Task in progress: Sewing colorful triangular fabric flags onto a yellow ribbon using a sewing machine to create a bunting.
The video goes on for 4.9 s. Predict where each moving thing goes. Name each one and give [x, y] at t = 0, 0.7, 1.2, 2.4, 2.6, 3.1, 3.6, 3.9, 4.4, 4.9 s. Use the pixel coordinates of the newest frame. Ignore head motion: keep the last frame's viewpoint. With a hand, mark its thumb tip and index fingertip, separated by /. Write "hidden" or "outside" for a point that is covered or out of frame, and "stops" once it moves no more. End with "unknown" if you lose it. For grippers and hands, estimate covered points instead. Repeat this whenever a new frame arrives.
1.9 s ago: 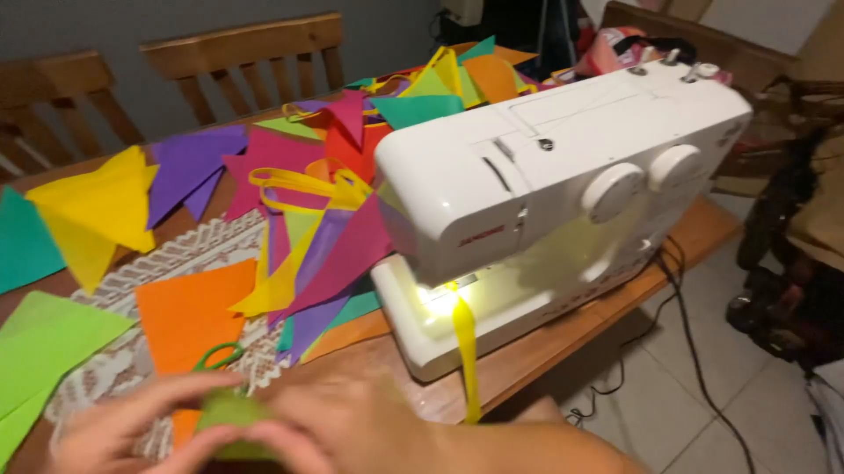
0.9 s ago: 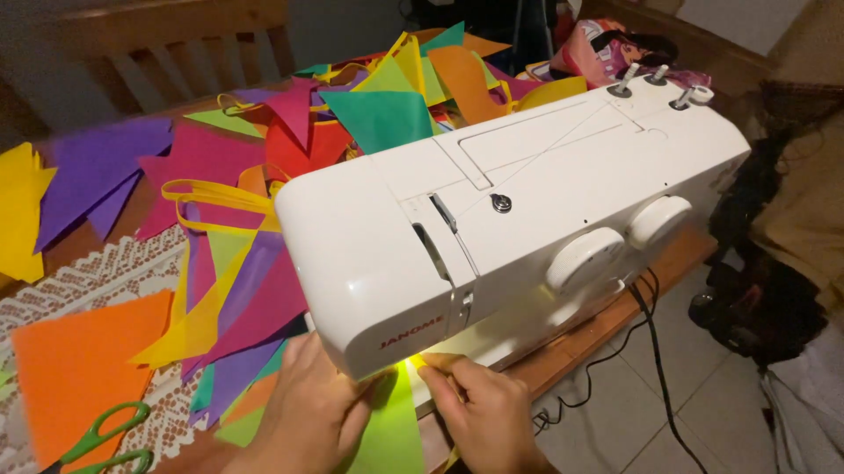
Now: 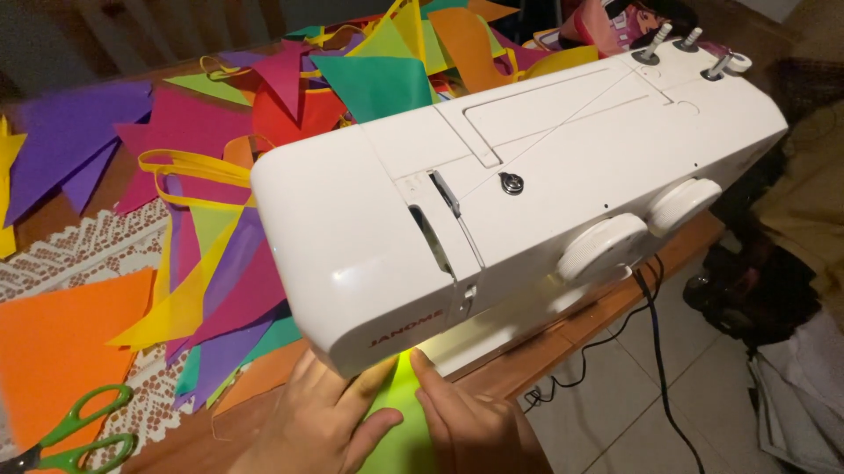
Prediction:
lime green fabric flag: [402, 428] [395, 406] [388, 410] [409, 428] [412, 423] [400, 416] [293, 386] [282, 390] [278, 390] [268, 378]
left hand: [400, 415]/[396, 355] [399, 430]/[390, 350] [406, 447]/[383, 354] [399, 393]/[408, 360] [397, 395]/[405, 357] [366, 384]/[387, 356] [404, 434]/[400, 364] [411, 434]/[398, 366] [414, 429]/[403, 355] [402, 413]/[390, 356]
right hand: [429, 392]/[422, 372] [440, 407]/[415, 347] [383, 407]/[406, 361] [449, 416]/[419, 360] [422, 418]/[413, 356] [409, 417]/[408, 365] [404, 434]/[421, 346] [424, 418]/[418, 360] [438, 418]/[415, 354] [419, 392]/[409, 355]

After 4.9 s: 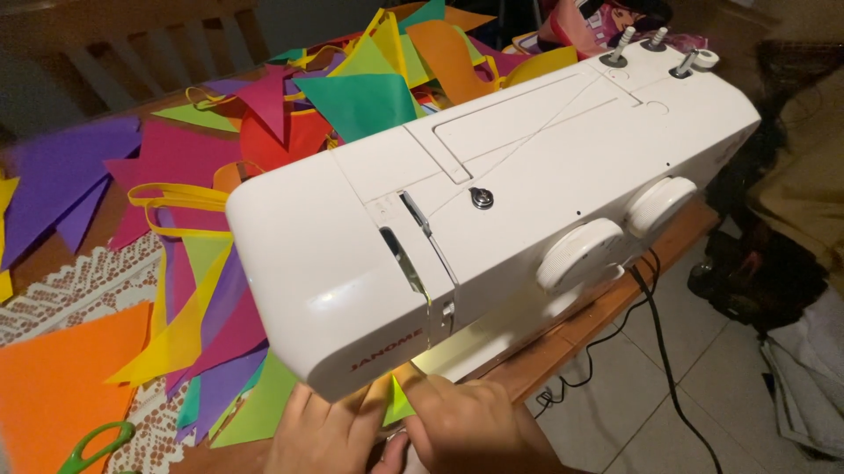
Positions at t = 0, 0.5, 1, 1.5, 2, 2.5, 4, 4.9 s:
lime green fabric flag: [266, 406] [265, 394] [266, 400] [258, 394] [252, 383] [250, 368] [238, 354] [236, 351]
yellow ribbon: [397, 384] [420, 392] [404, 384] [397, 374] [392, 379] [395, 380] [411, 393] [403, 377]
left hand: [404, 431]/[388, 374] [402, 440]/[393, 387] [405, 440]/[402, 381] [398, 430]/[396, 375] [397, 423]/[382, 363] [396, 429]/[373, 383] [403, 439]/[390, 357] [399, 448]/[392, 358]
right hand: [420, 408]/[407, 372] [430, 415]/[419, 365] [424, 435]/[414, 376] [444, 420]/[412, 366] [416, 406]/[418, 403] [433, 416]/[411, 373] [434, 425]/[426, 386] [441, 438]/[416, 389]

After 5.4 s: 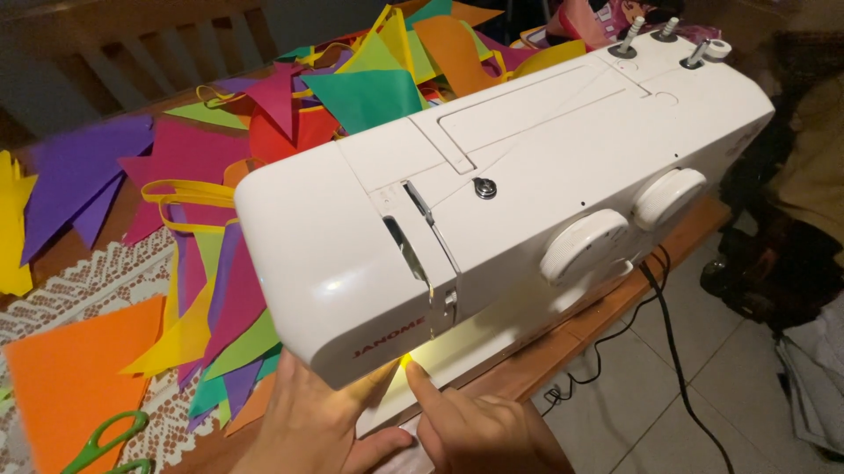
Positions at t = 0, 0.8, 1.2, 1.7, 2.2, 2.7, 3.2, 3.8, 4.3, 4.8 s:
lime green fabric flag: [245, 345] [245, 345] [264, 266] [258, 303] stops
orange fabric flag: [79, 375] [79, 375] [79, 375] [79, 375] [79, 375] [88, 335] [59, 344] [64, 355] outside outside
stack of orange fabric flags: hidden hidden hidden hidden hidden hidden hidden [87, 449] [85, 351] [107, 359]
yellow ribbon: [406, 361] [407, 371] [403, 304] [410, 312] [412, 329] [427, 331] [414, 375] [407, 387] stops
left hand: [407, 438]/[398, 350] [383, 443]/[377, 382] [303, 305]/[298, 293] [270, 313]/[292, 292] [86, 333]/[62, 341] [147, 341]/[109, 342] [96, 355]/[104, 368] [97, 391]/[79, 401] outside outside
right hand: [447, 412]/[418, 364] [416, 390]/[420, 387] [440, 369]/[414, 337] [442, 369]/[408, 339] [446, 382]/[393, 343] [444, 358]/[421, 331] [400, 388]/[382, 371] [64, 384]/[90, 362] [169, 318]/[158, 316] outside/[56, 363]

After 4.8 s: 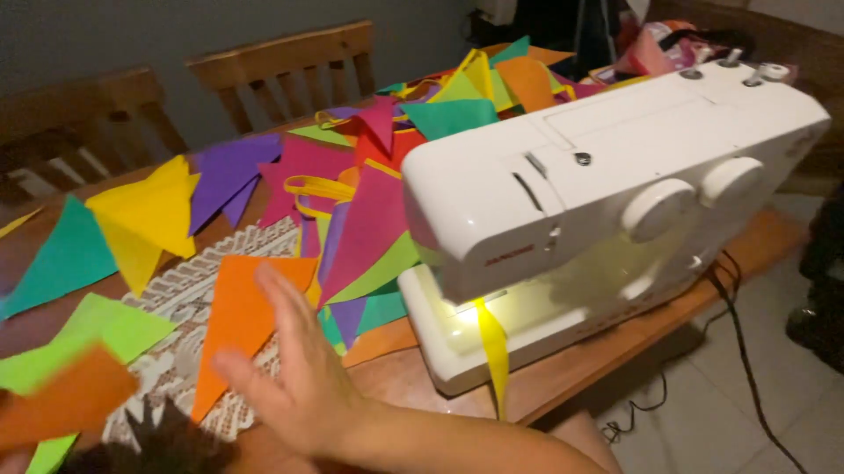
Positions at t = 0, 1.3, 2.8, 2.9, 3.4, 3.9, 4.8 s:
orange fabric flag: [66, 398] [481, 370] [487, 377] [487, 377] [488, 375] [419, 371] [404, 361]
yellow ribbon: [493, 349] [503, 329] [504, 328] [503, 329] [494, 318] stops
left hand: [27, 382]/[36, 360] [469, 366]/[481, 332] [499, 399]/[480, 322] [502, 396]/[478, 319] [516, 412]/[477, 324] [513, 406]/[495, 352] [499, 378]/[481, 323]
right hand: [229, 352]/[263, 274] [514, 330]/[508, 319] [518, 345]/[512, 322] [519, 348]/[511, 324] [516, 357]/[509, 322] [533, 357]/[507, 323] [505, 372]/[501, 332]

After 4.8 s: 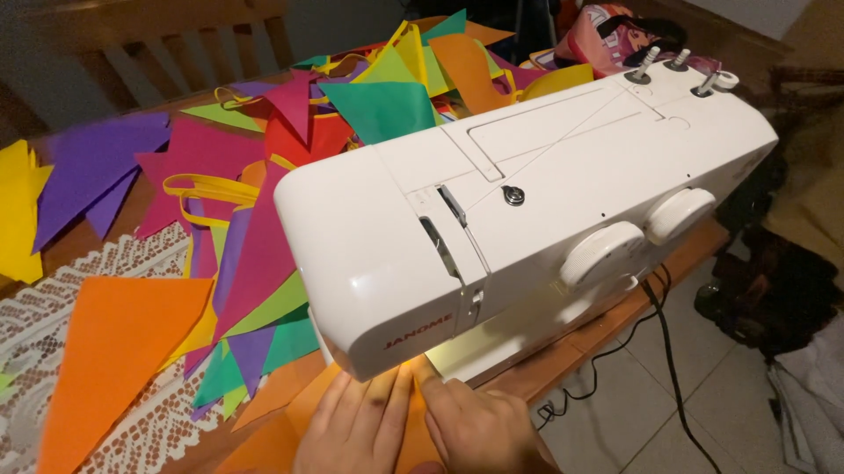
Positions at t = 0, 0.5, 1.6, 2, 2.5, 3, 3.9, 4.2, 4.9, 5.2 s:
orange fabric flag: [310, 421] [420, 422] [310, 403] [298, 402] [290, 399] [303, 401] [290, 398] [285, 397] [283, 377] [284, 380]
yellow ribbon: [419, 363] [436, 377] [421, 365] [412, 364] [409, 369] [427, 377] [415, 358] [411, 369] [438, 391] [419, 362]
left hand: [422, 441]/[402, 371] [401, 419]/[407, 387] [419, 420]/[418, 371] [402, 423]/[410, 368] [406, 442]/[398, 371] [408, 425]/[413, 378] [421, 422]/[412, 366] [415, 419]/[403, 360] [422, 432]/[413, 374] [425, 441]/[417, 372]
right hand: [431, 425]/[429, 375] [445, 402]/[438, 357] [459, 417]/[426, 370] [436, 410]/[418, 360] [426, 396]/[433, 390] [455, 410]/[433, 357] [442, 407]/[423, 364] [429, 400]/[416, 358] [441, 414]/[438, 355] [450, 412]/[433, 368]

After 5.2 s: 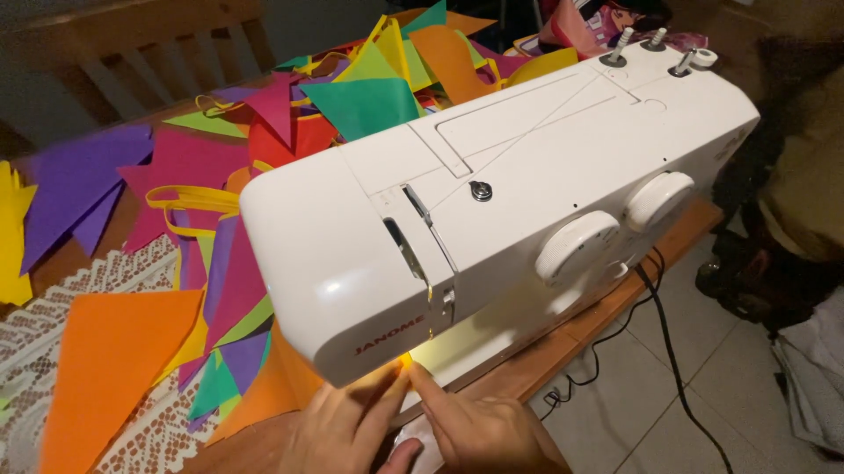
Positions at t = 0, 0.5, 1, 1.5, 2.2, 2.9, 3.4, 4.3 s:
orange fabric flag: [270, 388] [265, 386] [260, 381] [256, 361] [254, 358] [251, 351] [249, 357] [243, 351]
yellow ribbon: [406, 361] [406, 362] [398, 363] [407, 365] [406, 363] [411, 377] [411, 380] [412, 368]
left hand: [418, 439]/[405, 371] [422, 437]/[403, 366] [411, 427]/[390, 358] [401, 421]/[378, 364] [404, 438]/[383, 351] [399, 416]/[370, 336] [409, 444]/[407, 354] [416, 455]/[405, 359]
right hand: [440, 409]/[420, 366] [442, 400]/[417, 370] [422, 405]/[406, 356] [414, 386]/[419, 365] [427, 399]/[409, 364] [420, 401]/[416, 365] [432, 419]/[424, 389] [445, 410]/[418, 373]

